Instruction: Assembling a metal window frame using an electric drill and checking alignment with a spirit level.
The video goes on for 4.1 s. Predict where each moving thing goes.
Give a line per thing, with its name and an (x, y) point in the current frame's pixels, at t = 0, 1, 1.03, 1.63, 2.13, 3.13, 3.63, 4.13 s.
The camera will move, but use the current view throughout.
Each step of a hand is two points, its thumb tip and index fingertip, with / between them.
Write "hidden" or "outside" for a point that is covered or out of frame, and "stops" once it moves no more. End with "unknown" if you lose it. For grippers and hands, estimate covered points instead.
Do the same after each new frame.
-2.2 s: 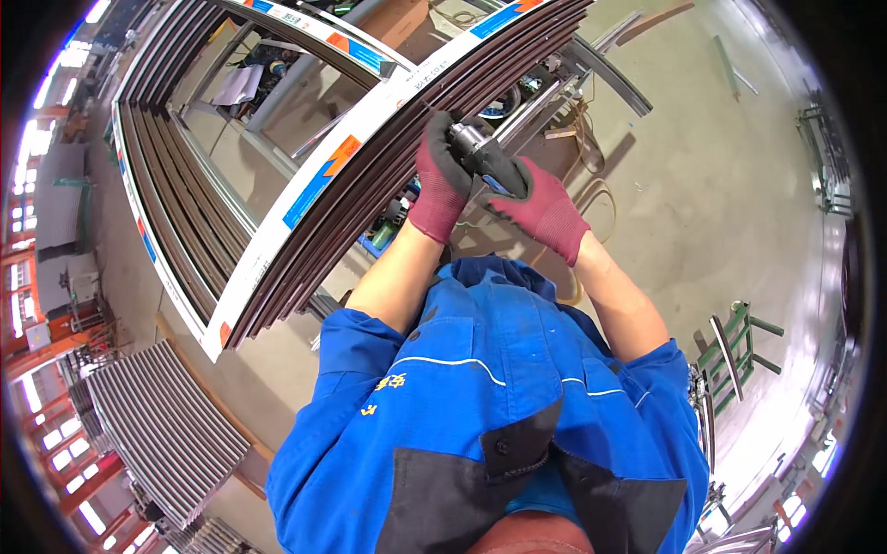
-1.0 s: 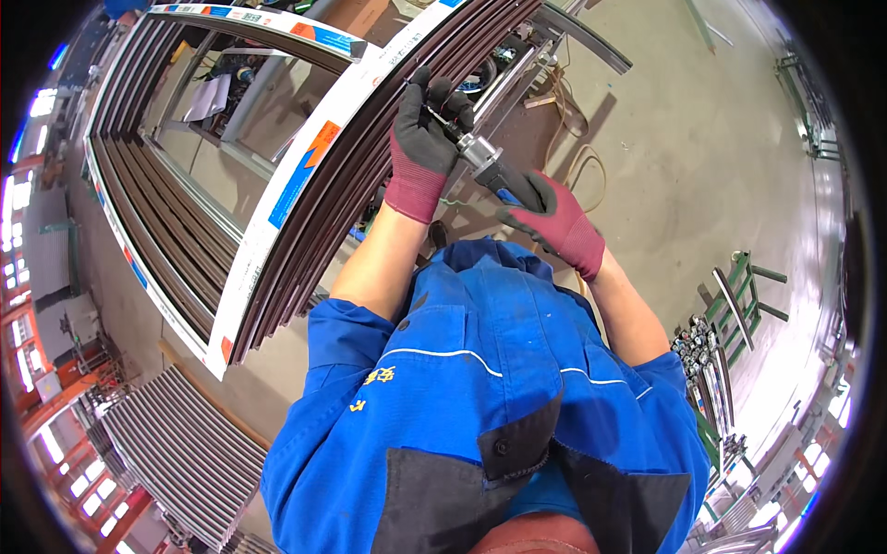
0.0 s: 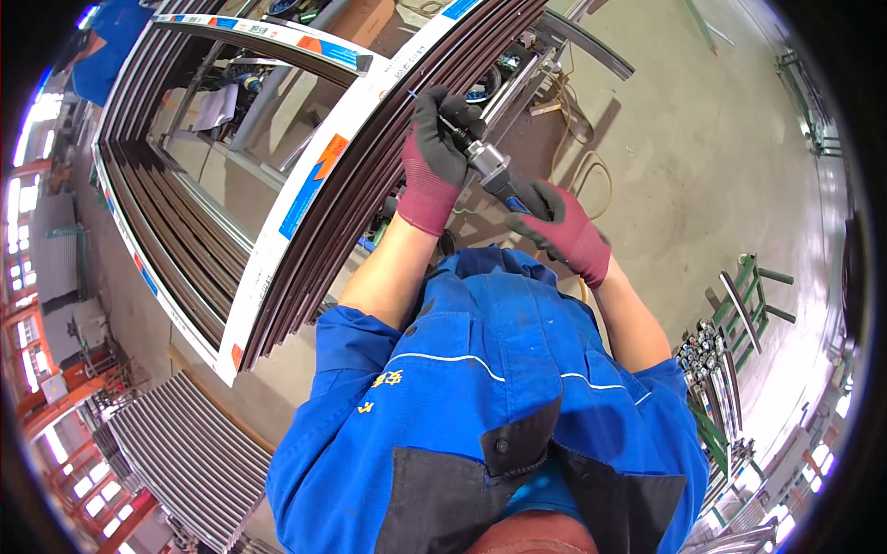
black and silver pneumatic screwdriver: (504, 181) (510, 181) (511, 181) (510, 150) (502, 150) (491, 149) stops
left hand: (414, 99)/(440, 92) (427, 99)/(448, 103) (427, 99)/(449, 102) (420, 89)/(440, 88) (323, 50)/(320, 31) (340, 34)/(339, 41) (333, 34)/(336, 40) (433, 122)/(440, 131)
right hand: (515, 217)/(515, 196) (540, 173)/(534, 188) (540, 173)/(534, 188) (522, 178)/(527, 145) (516, 189)/(520, 145) (495, 170)/(501, 155) (488, 173)/(498, 148) (501, 164)/(503, 145)

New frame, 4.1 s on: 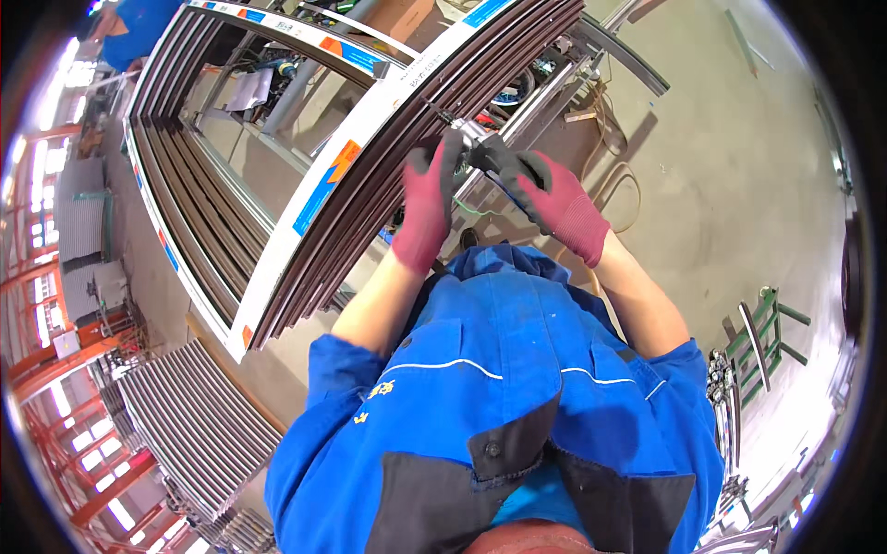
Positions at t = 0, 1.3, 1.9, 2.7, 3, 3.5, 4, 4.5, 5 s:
black and silver pneumatic screwdriver: (499, 161) (544, 188) (549, 129) (291, 97) (317, 92) (310, 83) (532, 151) (539, 199) (542, 199)
long blue screw: hidden (434, 104) (416, 147) (386, 139) (381, 137) (378, 145) (336, 139) (430, 121) (435, 121)
left hand: (448, 131)/(456, 139) (428, 115)/(457, 102) (407, 161)/(403, 134) (371, 157)/(360, 139) (374, 161)/(362, 141) (367, 162)/(356, 149) (350, 137)/(363, 119) (442, 129)/(472, 125) (447, 126)/(477, 126)
right hand: (515, 178)/(520, 157) (550, 227)/(557, 192) (559, 169)/(562, 146) (291, 91)/(300, 78) (314, 76)/(310, 69) (329, 70)/(317, 51) (548, 198)/(543, 144) (559, 255)/(560, 202) (558, 253)/(558, 207)

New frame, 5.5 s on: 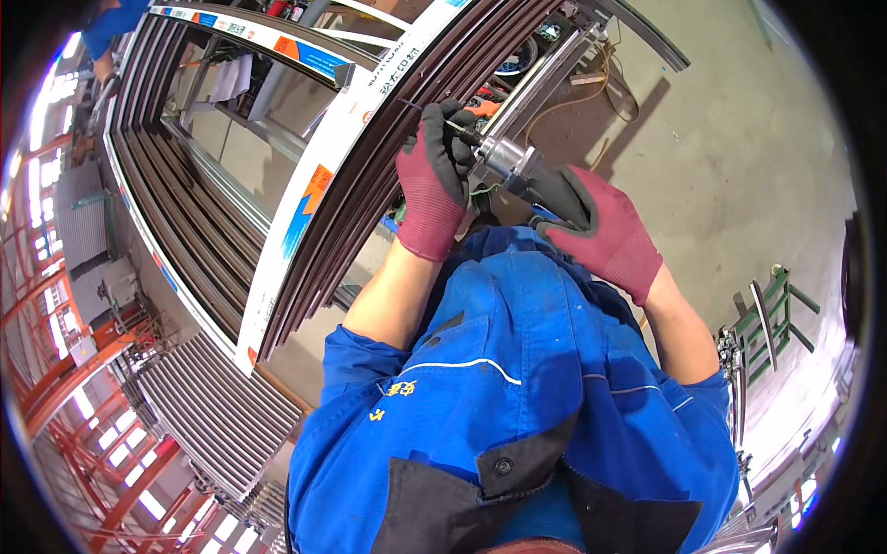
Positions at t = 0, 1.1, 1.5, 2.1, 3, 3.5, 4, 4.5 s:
black and silver pneumatic screwdriver: (532, 179) (509, 184) (507, 179) (504, 177) (502, 177) (494, 170) (487, 162) (494, 161)
left hand: (426, 105)/(456, 106) (421, 111)/(441, 114) (278, 34)/(293, 44) (297, 26)/(317, 34) (304, 22)/(322, 28) (300, 22)/(324, 29) (298, 24)/(321, 31) (301, 19)/(330, 25)
right hand: (554, 231)/(569, 170) (524, 238)/(531, 184) (523, 236)/(532, 182) (525, 223)/(537, 180) (509, 237)/(534, 173) (501, 224)/(520, 165) (497, 215)/(517, 156) (511, 220)/(523, 166)

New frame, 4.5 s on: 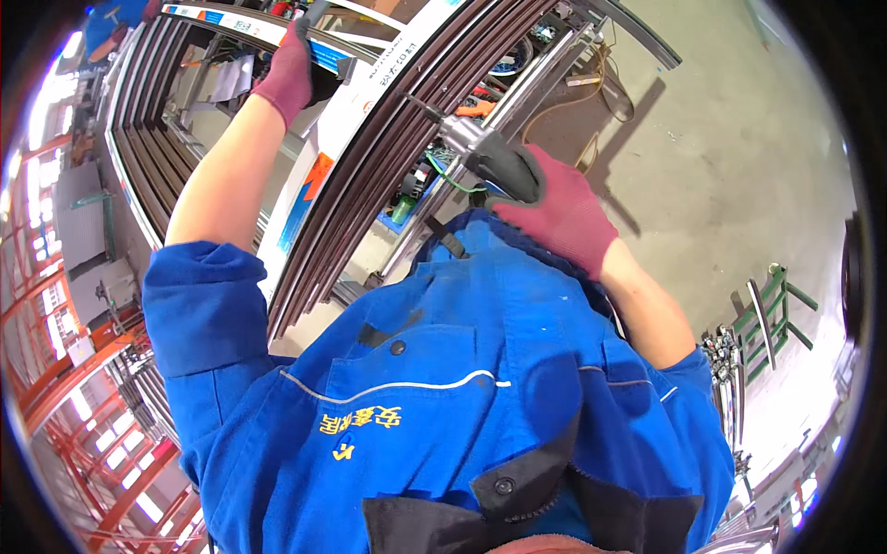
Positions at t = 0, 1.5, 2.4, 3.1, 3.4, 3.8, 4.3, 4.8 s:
brown window frame with white film and crossbar: (252, 26) (252, 26) (252, 26) (215, 25) (201, 36) (163, 109) (135, 256) (153, 382)
long white profile strip: hidden (321, 199) (212, 205) (469, 386) (494, 396) (495, 425) (467, 466) (440, 473)
left hand: (306, 16)/(334, 23) (311, 191)/(325, 178) (222, 234)/(212, 242) (454, 397)/(471, 382) (479, 397)/(497, 390) (478, 427)/(493, 420) (454, 468)/(468, 462) (430, 475)/(441, 471)
right hand: (507, 210)/(518, 159) (333, 172)/(347, 144) (250, 132)/(228, 121) (388, 112)/(360, 100) (366, 110)/(347, 98) (292, 193)/(281, 171) (218, 322)/(200, 312) (211, 412)/(199, 414)

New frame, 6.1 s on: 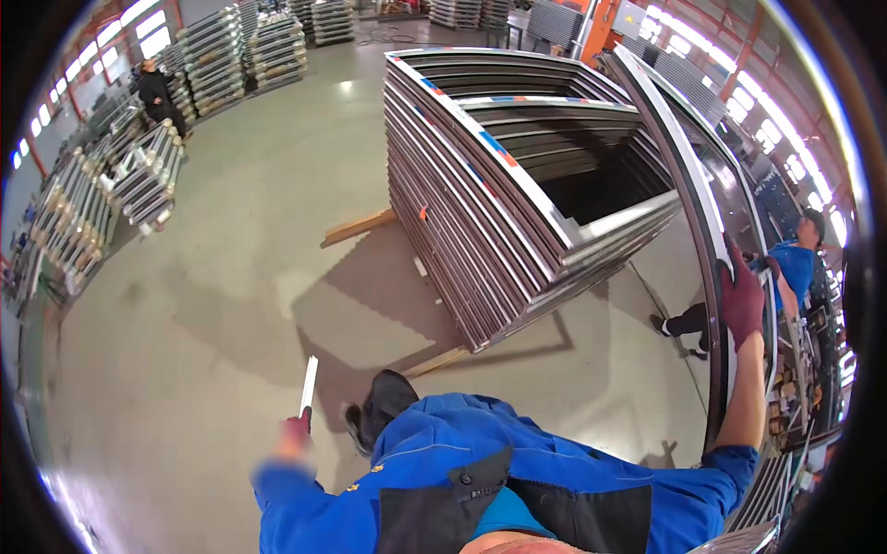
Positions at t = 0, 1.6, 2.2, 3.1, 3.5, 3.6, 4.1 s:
brown window frame with white film and crossbar: (755, 266) (504, 59) (601, 134) (601, 134) (601, 134) hidden hidden
long white profile strip: (305, 415) (308, 254) (315, 264) (509, 489) outside outside hidden
left hand: (308, 406)/(308, 425) (315, 257)/(306, 272) (321, 267)/(309, 281) (489, 485)/(499, 473) (537, 537)/(543, 540) outside outside
right hand: (728, 269)/(733, 239) (449, 90)/(448, 77) (424, 104)/(423, 89) (492, 501)/(513, 507) outside outside outside

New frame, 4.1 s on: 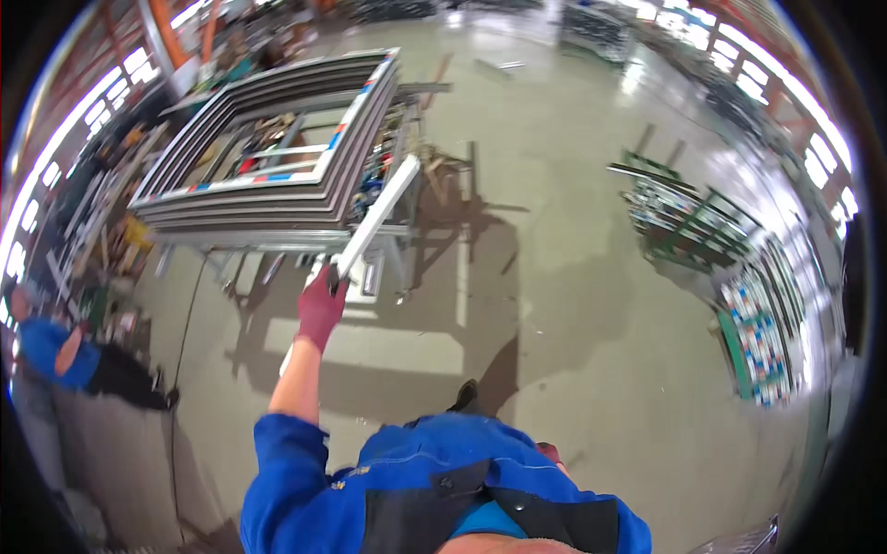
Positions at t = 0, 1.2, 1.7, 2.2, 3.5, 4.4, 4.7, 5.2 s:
long white profile strip: (342, 263) (345, 129) (358, 108) stops
small hammer with yellowish handle: hidden hidden hidden hidden (366, 156) (347, 132) (343, 123) (349, 132)
left hand: (346, 285)/(333, 271) (326, 152)/(325, 162) (327, 155)/(322, 163) (348, 157)/(332, 152) (374, 124)/(350, 137) (362, 121)/(341, 129) (346, 86)/(335, 100) (352, 94)/(351, 104)
right hand: (528, 454)/(532, 453) (502, 209)/(506, 214) (491, 202)/(495, 207) (448, 144)/(449, 147) (390, 161)/(394, 160) (350, 117)/(347, 121) (348, 97)/(339, 103) (356, 104)/(355, 109)

